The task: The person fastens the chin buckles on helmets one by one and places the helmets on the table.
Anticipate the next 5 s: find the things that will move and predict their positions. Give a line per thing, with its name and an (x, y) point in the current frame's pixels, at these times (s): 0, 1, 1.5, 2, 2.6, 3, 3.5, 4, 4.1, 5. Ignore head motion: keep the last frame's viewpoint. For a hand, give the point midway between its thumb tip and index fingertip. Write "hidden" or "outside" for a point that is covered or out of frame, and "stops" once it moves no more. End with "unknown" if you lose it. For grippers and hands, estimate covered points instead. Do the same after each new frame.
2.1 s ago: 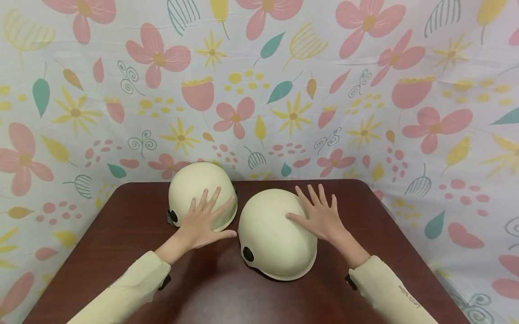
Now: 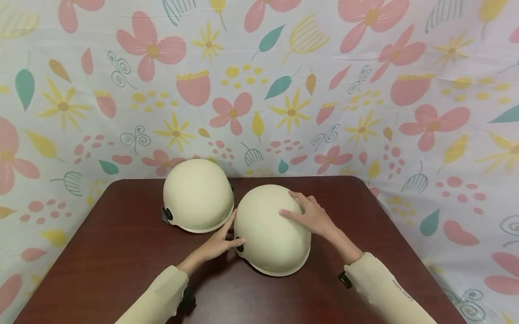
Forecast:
cream helmet: (272, 229) (271, 230) (265, 226) (263, 224) (266, 224) (265, 223) (262, 218) (264, 217) (266, 216) (270, 215)
left hand: (250, 223) (248, 221) (244, 212) (245, 207) (249, 206) (248, 205) (247, 201) (251, 198) (254, 197) (249, 201)
right hand: (294, 201) (297, 205) (297, 203) (300, 203) (297, 198) (294, 201) (297, 200) (292, 189) stops

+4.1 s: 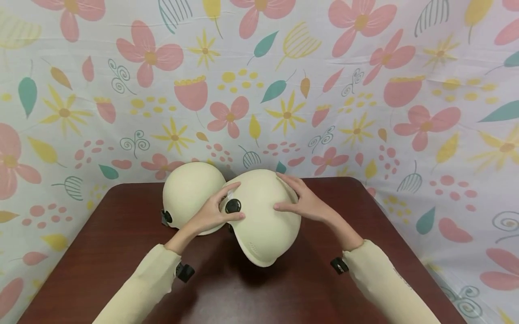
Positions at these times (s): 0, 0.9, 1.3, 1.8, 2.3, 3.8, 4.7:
left hand: (251, 198) (246, 202) (246, 205) (249, 208) (249, 205) (256, 209) (259, 210)

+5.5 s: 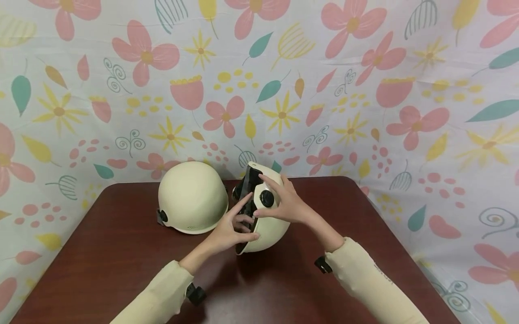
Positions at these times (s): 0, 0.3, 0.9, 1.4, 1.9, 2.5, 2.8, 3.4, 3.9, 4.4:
left hand: (264, 213) (263, 213) (266, 216) (263, 217) (261, 231) (257, 236) (253, 236) (252, 237) (255, 233) (248, 217)
right hand: (267, 193) (265, 196) (268, 200) (269, 197) (274, 193) (284, 193) (287, 195) (296, 207) (299, 211) (298, 215)

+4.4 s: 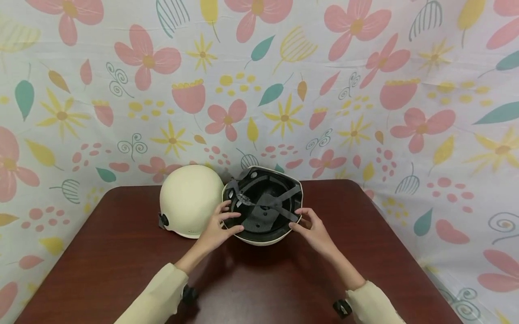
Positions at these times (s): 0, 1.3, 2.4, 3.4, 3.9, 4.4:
cream helmet: (263, 206) (262, 211) (261, 219) stops
left hand: (250, 221) (237, 205) (236, 217) (237, 219) (237, 219) (233, 214)
right hand: (301, 218) (305, 223) (299, 201) (233, 202) (235, 202) (242, 190)

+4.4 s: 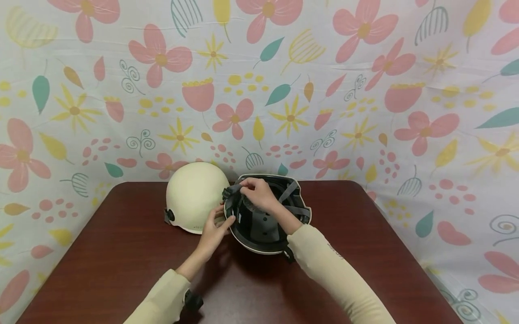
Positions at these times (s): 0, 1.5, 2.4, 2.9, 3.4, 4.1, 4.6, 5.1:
left hand: (238, 211) (235, 202) (236, 206) (230, 202) (227, 187) (232, 189) (238, 189) (241, 186)
right hand: (249, 188) (260, 190) (260, 189) stops

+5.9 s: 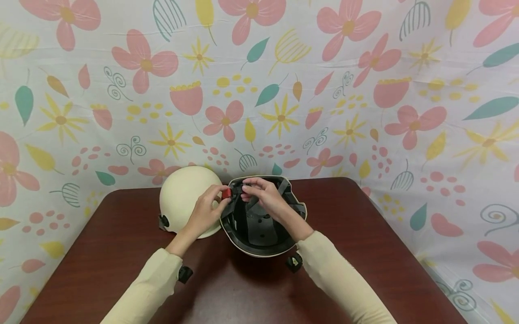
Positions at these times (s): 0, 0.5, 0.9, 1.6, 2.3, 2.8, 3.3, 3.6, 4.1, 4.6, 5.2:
left hand: (238, 194) (240, 195) (243, 198) (243, 197) (240, 206) (241, 214) (241, 217) (241, 218) (239, 219) (238, 218) (235, 208)
right hand: (252, 185) (251, 189) (249, 193) (245, 195) (255, 196) (263, 202) (287, 189) (308, 188) (306, 205) (304, 206) (299, 212)

